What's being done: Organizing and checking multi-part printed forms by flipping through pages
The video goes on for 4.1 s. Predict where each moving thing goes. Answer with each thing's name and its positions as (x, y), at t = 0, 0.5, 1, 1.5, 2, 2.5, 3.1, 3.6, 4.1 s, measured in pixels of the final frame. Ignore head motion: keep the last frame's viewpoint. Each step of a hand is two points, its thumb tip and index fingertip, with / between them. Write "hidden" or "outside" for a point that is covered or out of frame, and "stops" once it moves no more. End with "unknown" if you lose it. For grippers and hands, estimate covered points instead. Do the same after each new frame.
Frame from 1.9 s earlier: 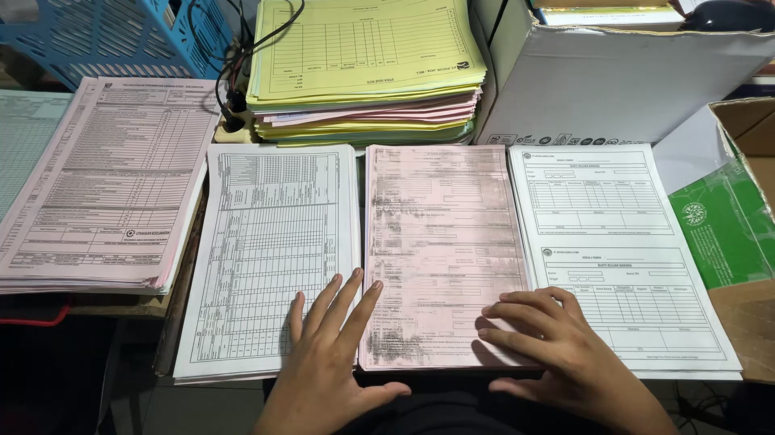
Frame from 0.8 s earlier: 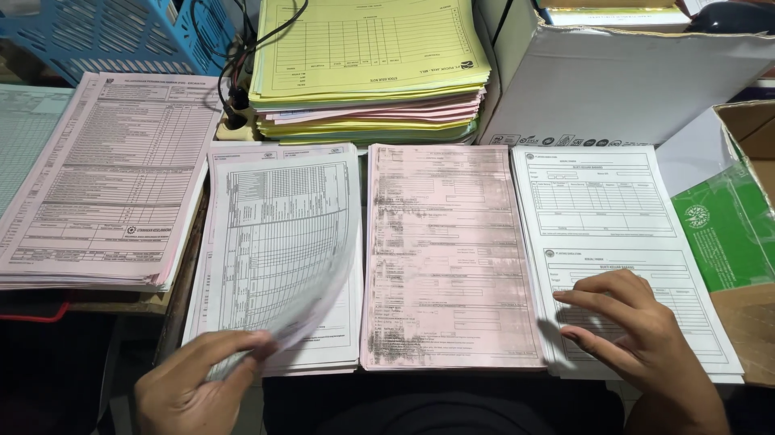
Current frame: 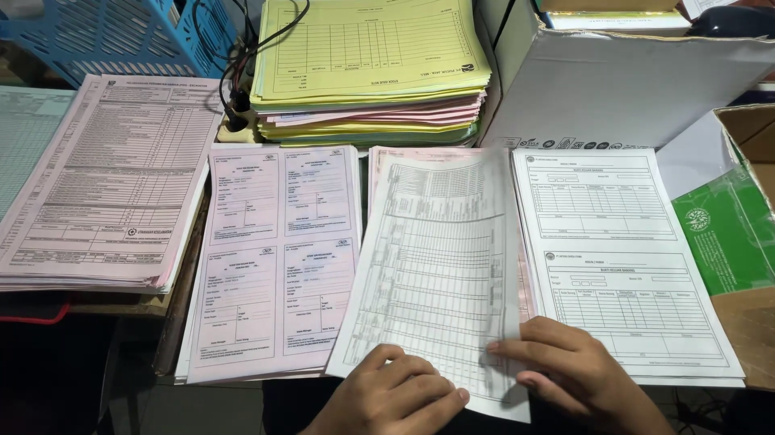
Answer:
white form with dense table: (436, 275) (576, 242) (576, 256) (585, 259) (602, 259) (611, 252) stops
pink four-panel form: (277, 254) (277, 254) (277, 254) (277, 254) (277, 254) (281, 249) (386, 274) (438, 254) (435, 250)
left hand: (458, 396)/(461, 397) (353, 360)/(339, 340) (344, 340)/(334, 325) (339, 337)/(326, 303) (315, 369)/(301, 314) (297, 372)/(303, 346) (444, 389)/(453, 378) (486, 394)/(496, 370) (449, 375)/(472, 356)
right hand: (521, 375)/(493, 348) (689, 336)/(648, 305) (668, 306)/(691, 262) (587, 317)/(588, 283) (607, 311)/(615, 277) (572, 295)/(575, 265) (568, 291)/(575, 265) stops

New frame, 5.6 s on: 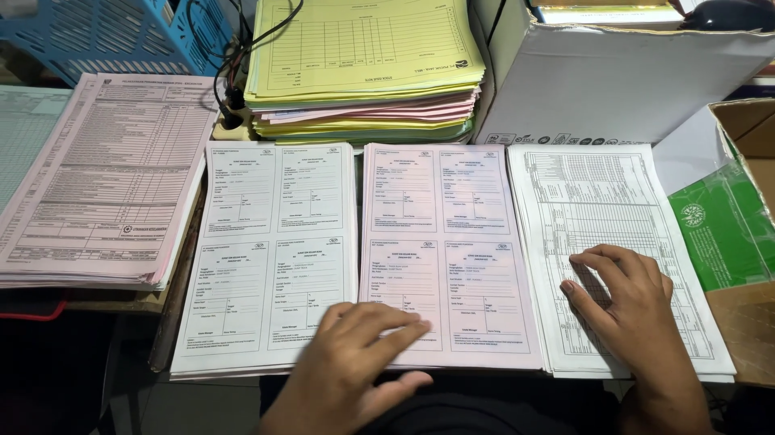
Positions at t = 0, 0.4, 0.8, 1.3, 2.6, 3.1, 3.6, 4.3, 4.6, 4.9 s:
white four-panel form: (270, 250) (270, 250) (263, 251) (261, 249) (612, 231) (596, 251) stops
left hand: (429, 382)/(429, 326) (294, 378)/(298, 341) (279, 358)/(279, 346) (244, 334)/(250, 323) (321, 366)/(307, 311) (322, 364)/(307, 309) (318, 368)/(304, 320) (296, 369)/(306, 349) (283, 352)/(285, 332) (287, 362)/(281, 348)
right hand: (567, 291)/(572, 264) (584, 316)/(575, 283) (588, 314)/(577, 279) (570, 320)/(572, 270) (668, 302)/(663, 281) (663, 302)/(671, 286) (588, 303)/(600, 263) (567, 289)/(576, 265) stops

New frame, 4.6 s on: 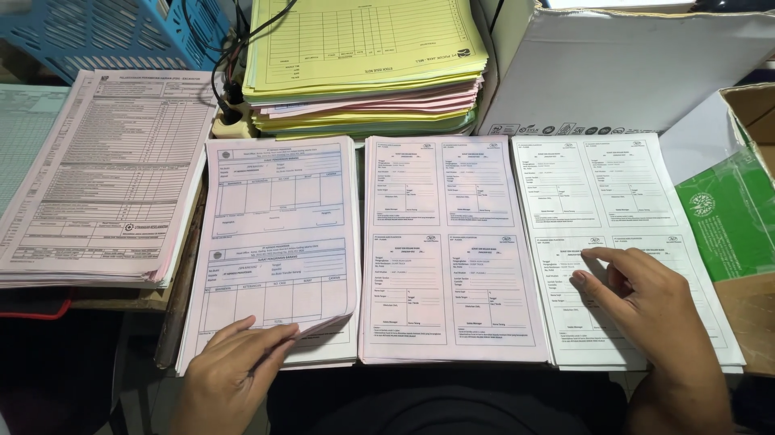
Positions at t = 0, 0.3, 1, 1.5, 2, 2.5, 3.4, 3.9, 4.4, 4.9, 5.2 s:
pink two-panel form: (277, 245) (275, 245) (395, 240) (442, 245) (449, 244) (449, 244) (449, 243) (450, 225) (449, 246) stops
stack of pink forms: (447, 245) (447, 245) (447, 245) (447, 245) (447, 245) (447, 245) (450, 245) (451, 228) (451, 248) stops
left hand: (290, 348)/(292, 328) (294, 358)/(289, 344) (437, 357)/(448, 348) (504, 359)/(505, 343) (415, 307)/(358, 247) (423, 336)/(379, 247) (389, 329)/(374, 243) (352, 321)/(362, 243) (382, 302)/(372, 249) (380, 307)/(373, 251) (389, 304)/(374, 248)
right hand: (578, 279)/(584, 257) (582, 278)/(588, 258) (580, 274)/(588, 258) (578, 272)/(588, 258) (579, 288)/(587, 257) (493, 367)/(481, 321) (512, 339)/(490, 322) (536, 310)/(522, 292) (504, 365)/(489, 335) (509, 352)/(488, 338) (515, 350)/(489, 337)

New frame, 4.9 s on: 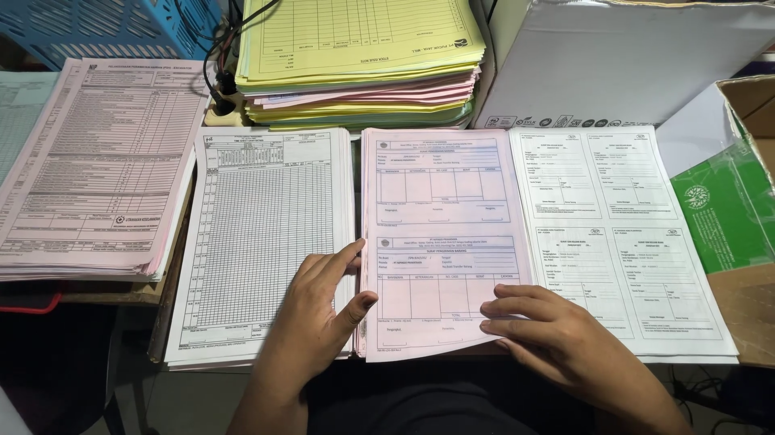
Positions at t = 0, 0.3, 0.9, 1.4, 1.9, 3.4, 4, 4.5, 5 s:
pink two-panel form: (443, 238) (445, 237) (445, 225) (440, 221) (430, 242) (511, 152) (587, 117) (485, 209) (476, 206)
stack of pink forms: (443, 239) (445, 238) (446, 229) (443, 225) (434, 245) (521, 156) (603, 117) (489, 207) (483, 202)
left hand: (371, 299)/(366, 244) (380, 296)/(366, 240) (371, 257)/(380, 226) (370, 245)/(348, 204) (371, 257)/(372, 209) (427, 147)/(329, 52) (381, 232)/(344, 234) (349, 265)/(329, 269) (352, 256)/(332, 242)
right hand: (500, 343)/(480, 330) (506, 341)/(480, 329) (525, 311)/(503, 302) (537, 295)/(510, 289) (496, 376)/(478, 338) (608, 137)/outside outside (599, 240)/(609, 190) (601, 245)/(627, 201)

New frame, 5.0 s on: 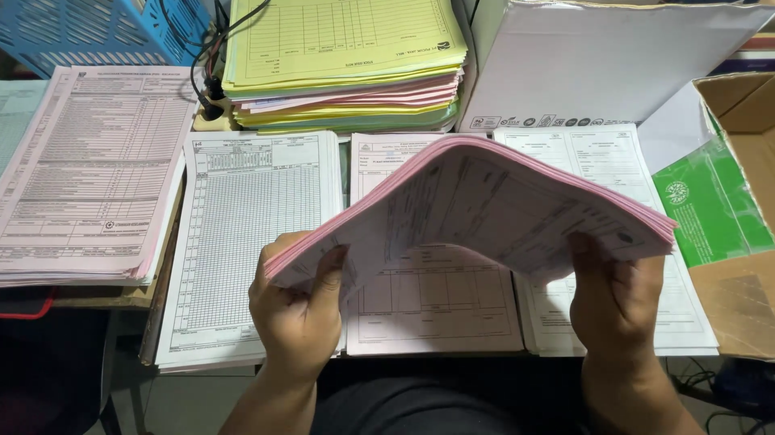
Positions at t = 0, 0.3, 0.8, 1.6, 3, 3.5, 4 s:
pink two-panel form: (460, 205) (465, 218) (453, 193) (458, 206) (469, 246) (477, 213) (485, 196)
stack of pink forms: (460, 202) (465, 214) (453, 191) (458, 204) (469, 246) (477, 213) (485, 196)
left hand: (337, 256)/(318, 243) (334, 251)/(300, 226) (344, 243)/(339, 222) (355, 245)/(320, 190) (341, 262)/(348, 237) (384, 278)/(395, 276) (393, 204)/(416, 193)
right hand: (581, 242)/(605, 198) (580, 251)/(631, 211) (559, 246)/(575, 209) (564, 235)/(590, 210) (724, 233)/(606, 178) (526, 253)/(536, 219) (557, 228)/(575, 147)

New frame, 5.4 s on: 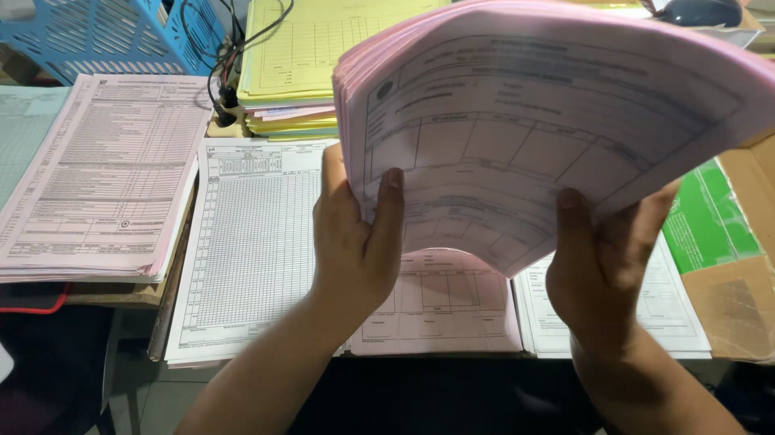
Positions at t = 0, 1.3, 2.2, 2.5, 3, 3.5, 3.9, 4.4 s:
pink two-panel form: (496, 163) (466, 165) (435, 250) (432, 243) stops
stack of pink forms: (496, 157) (466, 165) (435, 252) (432, 245) stops
left hand: (391, 173)/(385, 179) (375, 184)/(381, 157) (378, 251)/(368, 200) (376, 240)/(361, 185) (375, 234)/(375, 202) (388, 235)/(369, 211) (394, 240)/(369, 198) (393, 249)/(355, 185)
right hand: (574, 196)/(665, 142) (535, 204)/(550, 167) (500, 266)/(490, 202) (500, 258)/(488, 208) (499, 250)/(490, 201) (488, 262)/(490, 206) (480, 256)/(479, 210) (484, 304)/(476, 237)

